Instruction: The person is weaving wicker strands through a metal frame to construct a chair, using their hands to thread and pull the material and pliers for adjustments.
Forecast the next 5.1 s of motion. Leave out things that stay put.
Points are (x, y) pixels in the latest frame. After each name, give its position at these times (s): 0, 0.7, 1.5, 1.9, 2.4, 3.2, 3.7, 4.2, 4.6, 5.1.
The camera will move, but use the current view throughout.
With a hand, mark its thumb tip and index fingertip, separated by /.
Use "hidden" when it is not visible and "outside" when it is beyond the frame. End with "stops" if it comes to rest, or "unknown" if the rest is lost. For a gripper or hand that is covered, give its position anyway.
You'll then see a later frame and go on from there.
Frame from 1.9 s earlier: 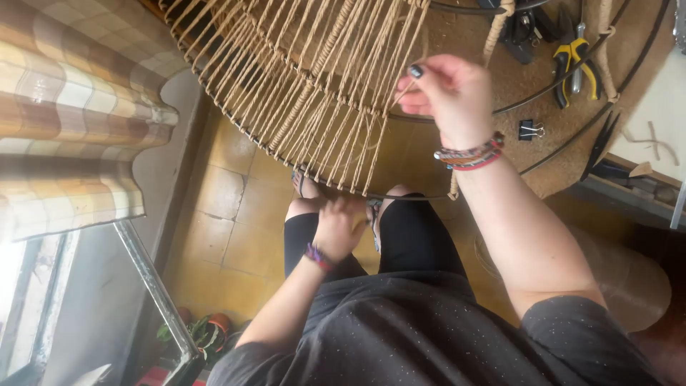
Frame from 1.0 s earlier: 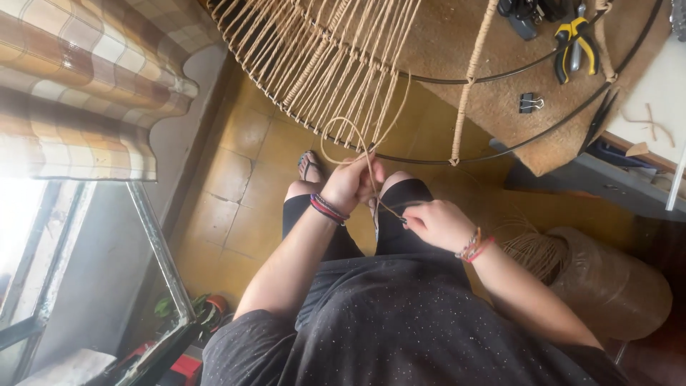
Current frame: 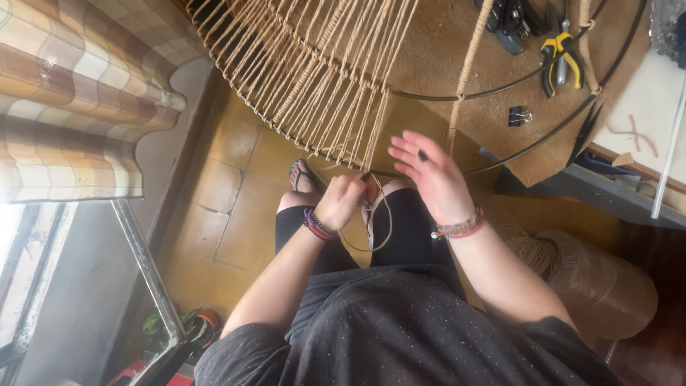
long tan wicker strand: (388, 220) (415, 227) (419, 251) (337, 225) (405, 94) (498, 0) (459, 49) (445, 233) (459, 110) (437, 126)
left hand: (370, 179)/(379, 197) (362, 182)/(366, 201) (355, 174)/(366, 137) (404, 172)/(383, 143) (450, 121)/(422, 79) outside (437, 117)/(430, 143) (416, 88)/(422, 93) (391, 139)/(377, 118) (406, 112)/(389, 124)
right hand: (419, 156)/(405, 132) (415, 175)/(414, 172) (462, 260)/(458, 265) (523, 71)/(505, 78) (408, 68)/(398, 79) (510, 21)/(506, 1) outside/(493, 4) (487, 157)/(461, 151) outside (495, 72)/(469, 30)

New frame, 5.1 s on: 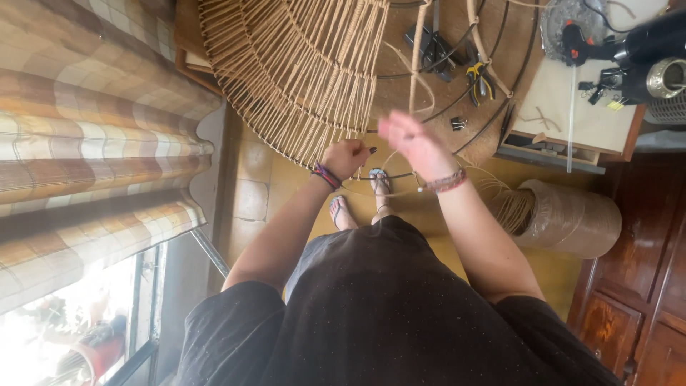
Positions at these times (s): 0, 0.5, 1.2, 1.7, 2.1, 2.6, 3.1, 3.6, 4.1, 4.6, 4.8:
long tan wicker strand: (388, 161) (382, 208) (397, 216) (418, 135) (431, 112) (436, 92) (404, 90) (385, 168) (391, 97) (398, 185) (399, 99)
left hand: (371, 151)/(363, 158) (358, 145)/(358, 148) (379, 138)/(377, 111) (403, 84)/(393, 57) (396, 36)/(394, 25) outside (388, 126)/(385, 141) (375, 116)/(389, 129) (370, 116)/(386, 126) (354, 118)/(366, 77) (369, 117)/(377, 69)
right hand: (406, 139)/(391, 112) (413, 97)/(411, 78) (420, 163)/(419, 165) (386, 14)/(373, 9) outside (447, 6)/(452, 3) outside/(410, 10) (399, 190)/(401, 196) (404, 178)/(406, 187) (429, 181)/(427, 190) (433, 95)/(421, 84)

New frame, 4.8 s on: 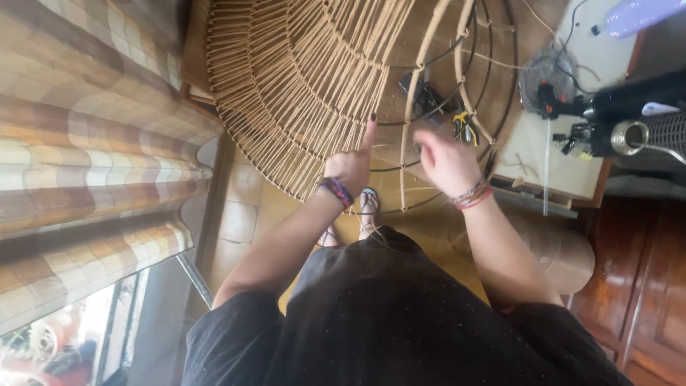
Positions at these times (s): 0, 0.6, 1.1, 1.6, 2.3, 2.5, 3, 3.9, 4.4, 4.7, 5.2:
long tan wicker strand: (391, 150) (395, 83) (389, 165) (404, 123) (492, 54) (495, 76) outside (435, 82) (448, 70) (464, 63) (482, 5)
left hand: (363, 165)/(373, 123) (416, 127)/(408, 104) outside outside (386, 120)/(379, 97) (393, 108)/(400, 79) (381, 110)/(398, 80) (394, 119)/(408, 79) (401, 97)/(409, 43) (419, 56)/(427, 21) (431, 26)/(436, 25)
right hand: (422, 149)/(412, 138) (398, 70)/(391, 63) (424, 13)/(419, 39) (438, 2)/(420, 16) (500, 104)/(484, 110) (432, 203)/(436, 211) (482, 19)/outside (456, 22)/outside outside outside outside

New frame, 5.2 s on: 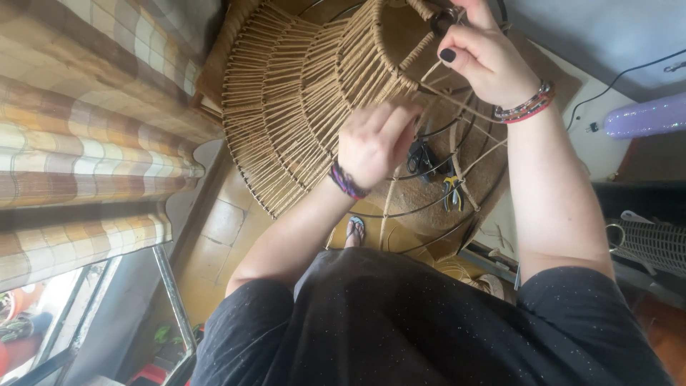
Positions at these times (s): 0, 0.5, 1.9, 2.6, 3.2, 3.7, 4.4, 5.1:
long tan wicker strand: (461, 105) (432, 88) (450, 236) (408, 161) (384, 172) (394, 216) (391, 219) (398, 134)
left hand: (411, 113)/(416, 112) (438, 162)/(439, 161) (393, 150)/(405, 160) (383, 179)/(369, 179) (387, 155)/(391, 183) (381, 150)/(383, 174) (380, 146)/(390, 169) (382, 171)/(390, 178)
right hand: (442, 50)/(446, 61) (448, 47)/(448, 55) (463, 225)/(489, 238) (437, 198)/(411, 160) (421, 189)/(427, 140) (381, 235)/(386, 242) (390, 152)/(387, 145) (412, 152)/(402, 121)

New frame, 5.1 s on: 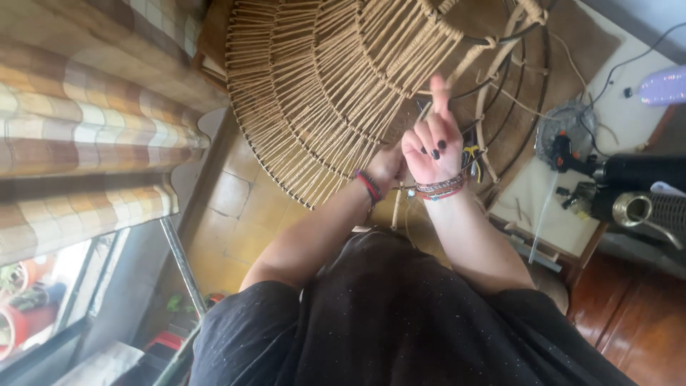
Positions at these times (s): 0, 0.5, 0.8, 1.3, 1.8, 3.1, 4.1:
long tan wicker strand: (423, 93) (381, 229) (433, 247) (428, 143) (396, 160) (397, 142) (371, 250)
left hand: (400, 137)/(408, 145) (374, 149)/(386, 155) (377, 155)/(387, 168) (383, 179)/(369, 183) (374, 167)/(379, 182) (405, 138)/(410, 141) (357, 202)/(364, 224)
right hand: (444, 112)/(435, 76) (376, 233)/(371, 242) (467, 226)/(454, 215) (438, 159)/(425, 144) (415, 188)/(410, 150) (399, 128)/(402, 128) (394, 263)/(390, 271)

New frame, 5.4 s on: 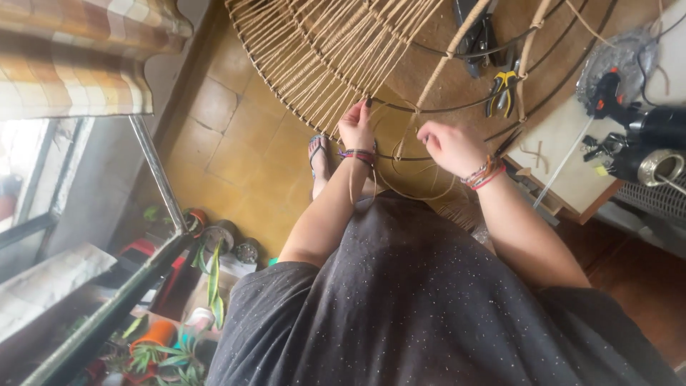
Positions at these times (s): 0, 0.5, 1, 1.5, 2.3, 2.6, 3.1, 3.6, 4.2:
long tan wicker strand: (407, 193) (371, 130) (399, 156) (369, 177) (413, 209) (372, 217) (367, 206) (346, 173) (367, 218)
left hand: (368, 103)/(371, 100) (366, 105)/(378, 111) (380, 109)/(379, 108) (351, 127)/(358, 123) (338, 150)/(341, 154) (338, 150)/(340, 148) (344, 140)/(344, 141) (346, 154)/(347, 148) (336, 153)/(346, 153)
right hand: (431, 139)/(421, 142) (399, 86)/(384, 87) (402, 66)/(400, 68) (402, 160)/(389, 160) (426, 165)/(426, 154) (389, 170)/(383, 161) (348, 143)/(347, 155) (356, 180)/(350, 178) (387, 222)/(380, 210)

